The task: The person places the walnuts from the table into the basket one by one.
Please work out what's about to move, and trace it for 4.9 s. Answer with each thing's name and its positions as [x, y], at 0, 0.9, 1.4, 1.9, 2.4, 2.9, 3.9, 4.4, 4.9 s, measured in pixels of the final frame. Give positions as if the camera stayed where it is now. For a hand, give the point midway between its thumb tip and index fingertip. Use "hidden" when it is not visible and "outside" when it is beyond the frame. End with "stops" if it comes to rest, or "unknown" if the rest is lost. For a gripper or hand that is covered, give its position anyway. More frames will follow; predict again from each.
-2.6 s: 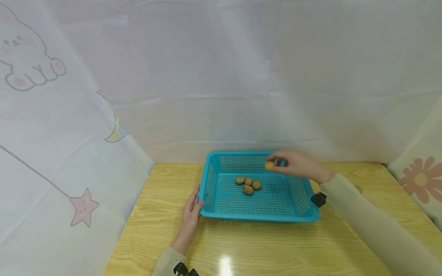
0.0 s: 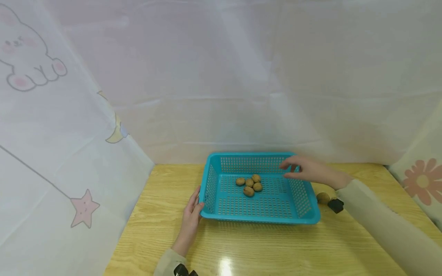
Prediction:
brown walnut: hidden [336, 203] [336, 203] [336, 203] [336, 203] [336, 198] [304, 180] [279, 174] [257, 176]
right hand: [287, 174] [337, 193] [342, 203] [340, 205] [342, 204] [341, 200] [309, 182] [283, 176] [261, 177]

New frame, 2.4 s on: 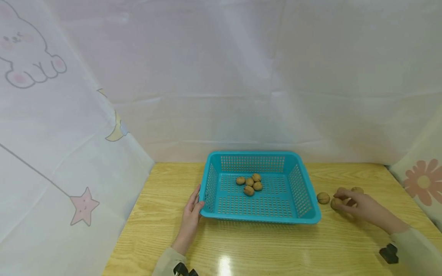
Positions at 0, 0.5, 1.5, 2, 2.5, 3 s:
brown walnut: [336, 203] [337, 198] [305, 180] [279, 173] [257, 175] [249, 174]
right hand: [342, 204] [342, 200] [310, 182] [284, 175] [262, 176] [251, 175]

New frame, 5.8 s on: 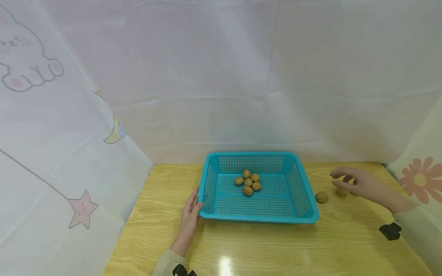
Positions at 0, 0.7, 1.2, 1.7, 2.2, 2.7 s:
brown walnut: [354, 192] [355, 190] [354, 190] [353, 189] [344, 184] [326, 172]
right hand: [338, 182] [363, 188] [359, 189] [357, 188] [349, 185] [331, 174]

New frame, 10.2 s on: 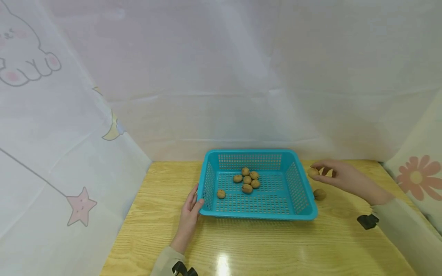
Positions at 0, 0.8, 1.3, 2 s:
brown walnut: [313, 172] [275, 165] [260, 168] [246, 172]
right hand: [318, 174] [280, 168] [264, 169] [250, 174]

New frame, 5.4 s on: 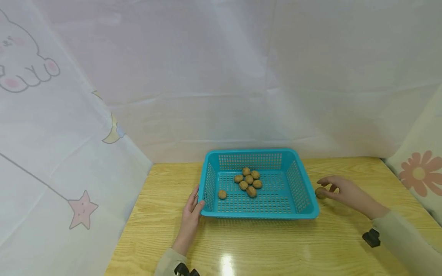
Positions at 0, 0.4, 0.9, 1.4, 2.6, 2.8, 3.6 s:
brown walnut: [321, 192] [321, 193] [322, 191] [324, 193] [310, 173] [299, 170] [258, 169]
right hand: [324, 189] [325, 192] [326, 191] [327, 193] [314, 174] [302, 173] [262, 172]

